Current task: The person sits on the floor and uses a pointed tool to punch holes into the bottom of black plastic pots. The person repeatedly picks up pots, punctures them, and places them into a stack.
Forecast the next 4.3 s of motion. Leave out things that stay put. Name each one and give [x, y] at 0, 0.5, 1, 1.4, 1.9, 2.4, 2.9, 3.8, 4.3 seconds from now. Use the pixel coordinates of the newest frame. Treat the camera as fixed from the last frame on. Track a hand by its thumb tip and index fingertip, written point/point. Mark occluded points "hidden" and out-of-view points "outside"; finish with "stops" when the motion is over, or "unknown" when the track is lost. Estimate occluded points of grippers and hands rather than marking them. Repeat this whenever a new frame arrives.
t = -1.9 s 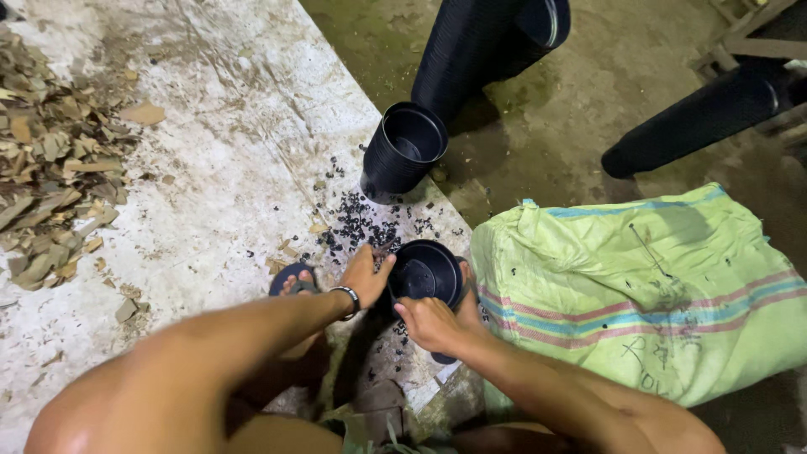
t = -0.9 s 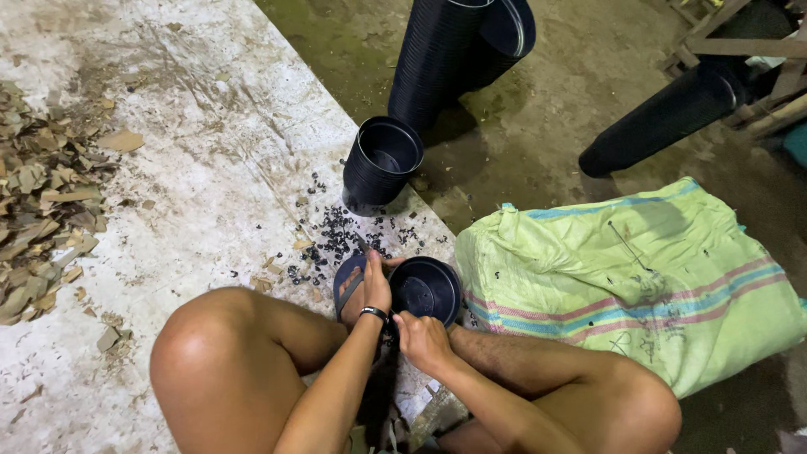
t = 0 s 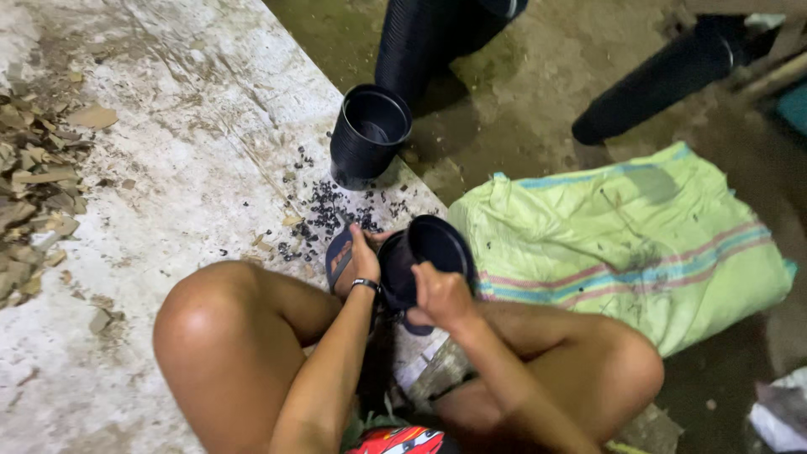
small pointed knife: [378, 206] [388, 193] [421, 83] [454, 34] [464, 73] [459, 104] [447, 124] [422, 132] [413, 149]
black plastic pot: [431, 256] [452, 203] [445, 99] [422, 82] [414, 118] [415, 141] [413, 147] [377, 130] [369, 111]
short stack of black pots: [398, 282] [416, 276] stops
left hand: [348, 229]/[385, 238] [442, 225]/[405, 182] [430, 113]/[418, 77] [425, 111]/[415, 49] [415, 167]/[398, 73] [410, 193]/[407, 90] [411, 196]/[410, 97] [396, 191]/[412, 102] [388, 144]/[412, 100]
right hand: [415, 275]/[423, 281] [502, 207]/[485, 197] [425, 121]/[435, 112] [441, 35]/[425, 50] [466, 83]/[451, 93] [470, 113]/[462, 109] [453, 131]/[463, 126] [423, 137]/[444, 142] [416, 146]/[423, 175]

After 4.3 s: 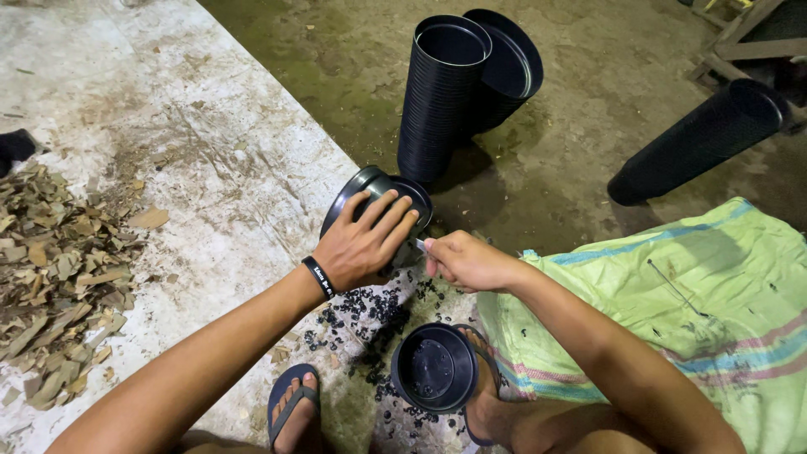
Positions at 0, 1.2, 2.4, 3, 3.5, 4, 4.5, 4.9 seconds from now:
small pointed knife: [422, 246] [417, 240] [450, 233] [438, 238] [432, 238] [442, 238] [435, 243] [435, 233]
black plastic pot: [373, 218] [375, 209] [386, 237] [397, 245] [377, 226] [374, 224] [372, 220] [375, 216]
left hand: [394, 247]/[415, 207] [388, 231]/[404, 193] [385, 285]/[381, 190] [394, 289]/[395, 199] [371, 289]/[409, 215] [380, 285]/[399, 201] [383, 279]/[402, 213] [390, 276]/[403, 209]
right hand: [425, 243]/[435, 270] [422, 247]/[426, 253] [461, 241]/[460, 222] [453, 245]/[449, 224] [439, 244]/[448, 252] [449, 244]/[450, 235] [441, 240]/[437, 258] [442, 228]/[438, 233]

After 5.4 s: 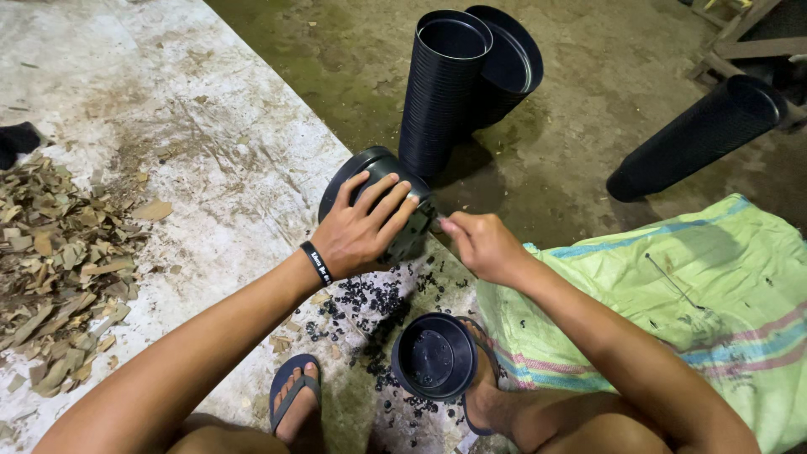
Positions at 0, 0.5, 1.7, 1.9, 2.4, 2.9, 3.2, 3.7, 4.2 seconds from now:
small pointed knife: [440, 218] [451, 223] [414, 246] [413, 250] [411, 260] [410, 241] [410, 249] [406, 250] [407, 256]
black plastic pot: [377, 206] [384, 213] [394, 223] [382, 221] [375, 206] [370, 195] [369, 195] [368, 199] [374, 200]
left hand: [395, 240]/[414, 196] [396, 273]/[403, 185] [404, 267]/[384, 178] [401, 263]/[388, 175] [388, 266]/[410, 193] [399, 241]/[397, 175] [392, 220]/[395, 175] [394, 228]/[395, 175] [385, 225]/[399, 190]
right hand: [445, 226]/[454, 235] [462, 218]/[457, 241] [431, 255]/[424, 229] [420, 257]/[436, 246] [415, 251]/[418, 278] [420, 247]/[418, 247] [415, 240]/[408, 258] [409, 254]/[422, 250] [409, 254]/[417, 270]

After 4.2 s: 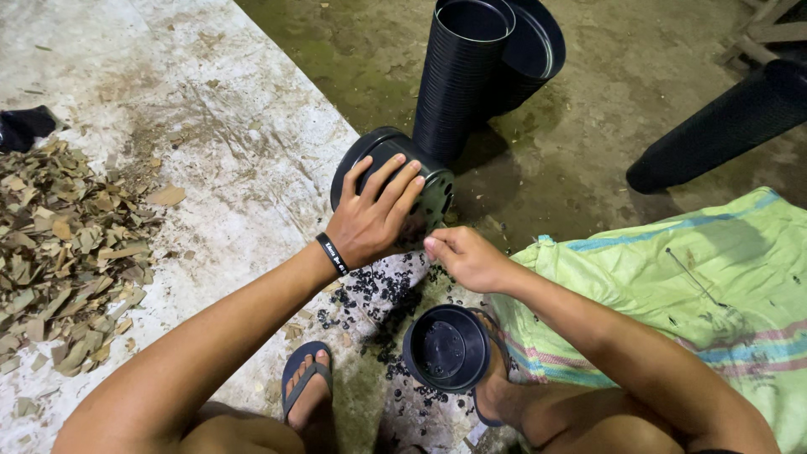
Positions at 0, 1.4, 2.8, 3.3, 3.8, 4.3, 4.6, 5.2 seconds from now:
small pointed knife: [424, 245] [432, 231] [432, 229] [440, 233] [465, 201] [512, 164] [516, 168] [486, 176]
black plastic pot: [392, 187] [389, 193] [396, 199] [392, 199] [392, 192] [408, 167] [420, 182] [420, 182]
left hand: [403, 212]/[419, 177] [410, 241]/[383, 152] [413, 251]/[404, 161] [412, 240]/[383, 151] [408, 207]/[347, 137] [447, 190]/[456, 161] [464, 275]/[476, 252] [421, 385]/[416, 376]
right hand: [426, 243]/[433, 259] [439, 236]/[440, 255] [436, 237]/[459, 237] [448, 245]/[457, 237] [470, 206]/[480, 218] [513, 172]/[512, 187] [519, 177]/[517, 193] [490, 185]/[495, 199]

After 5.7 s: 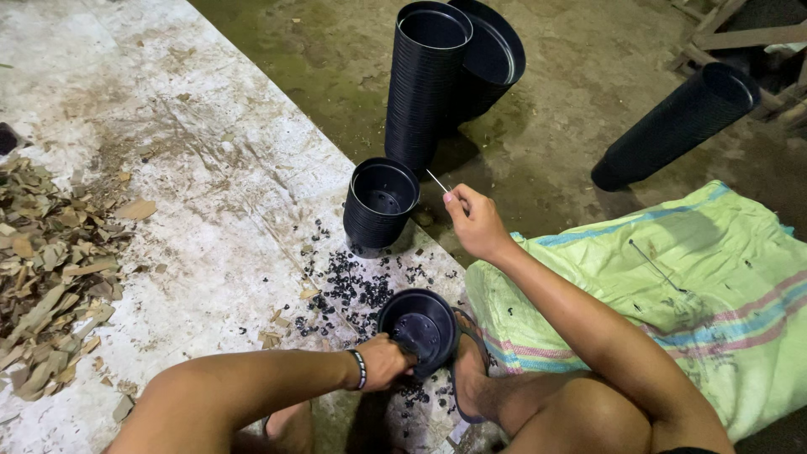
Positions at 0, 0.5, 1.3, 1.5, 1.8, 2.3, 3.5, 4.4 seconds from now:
small pointed knife: [444, 188] [440, 199] [433, 206] [433, 205] [432, 204] [434, 203] [424, 200] [415, 328]
black plastic pot: [417, 330] [368, 306] [421, 340] [419, 340] [415, 345] [417, 347] [426, 347] [412, 344]
short stack of black pots: [416, 337] [389, 316] [419, 345] [417, 345] [412, 350] [415, 352] [424, 352] [417, 361]
left hand: [390, 371]/[404, 366] [375, 325]/[374, 328] [406, 380]/[400, 382] [399, 382]/[393, 383] [395, 389]/[385, 390] [391, 391]/[384, 388] [398, 385]/[408, 387] [433, 319]/[439, 304]
right hand: [447, 196]/[452, 208] [442, 208]/[449, 219] [436, 213]/[448, 224] [436, 212]/[449, 224] [436, 212]/[449, 224] [437, 212]/[444, 221] [428, 209]/[435, 220] [453, 352]/[457, 332]

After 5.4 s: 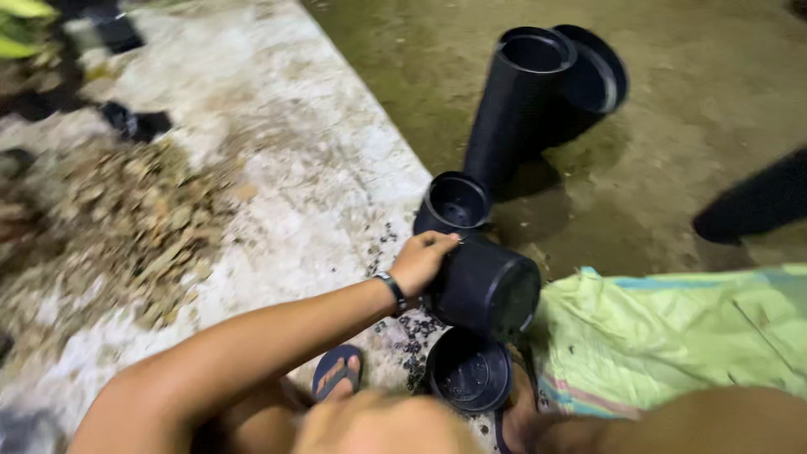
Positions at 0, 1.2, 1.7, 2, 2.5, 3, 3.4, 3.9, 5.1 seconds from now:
small pointed knife: hidden hidden [499, 225] [490, 218] [469, 250] [453, 255] [456, 247] [455, 248] [452, 240]
black plastic pot: [482, 288] [479, 225] [465, 237] [444, 221] [430, 218] [433, 226] [436, 219] [423, 213] [406, 186]
left hand: [457, 229]/[456, 238] [454, 245]/[436, 164] [450, 298]/[454, 177] [437, 272]/[434, 170] [427, 267]/[420, 170] [429, 274]/[427, 182] [431, 264]/[426, 175] [431, 259]/[437, 173] [423, 243]/[430, 158]
right hand: [266, 359]/[295, 354] [486, 273]/[517, 182] [466, 292]/[482, 197] [492, 239]/[509, 228] [472, 261]/[489, 253] [463, 264]/[472, 242] [462, 257]/[484, 252] [459, 253]/[477, 264] [461, 251]/[475, 248]

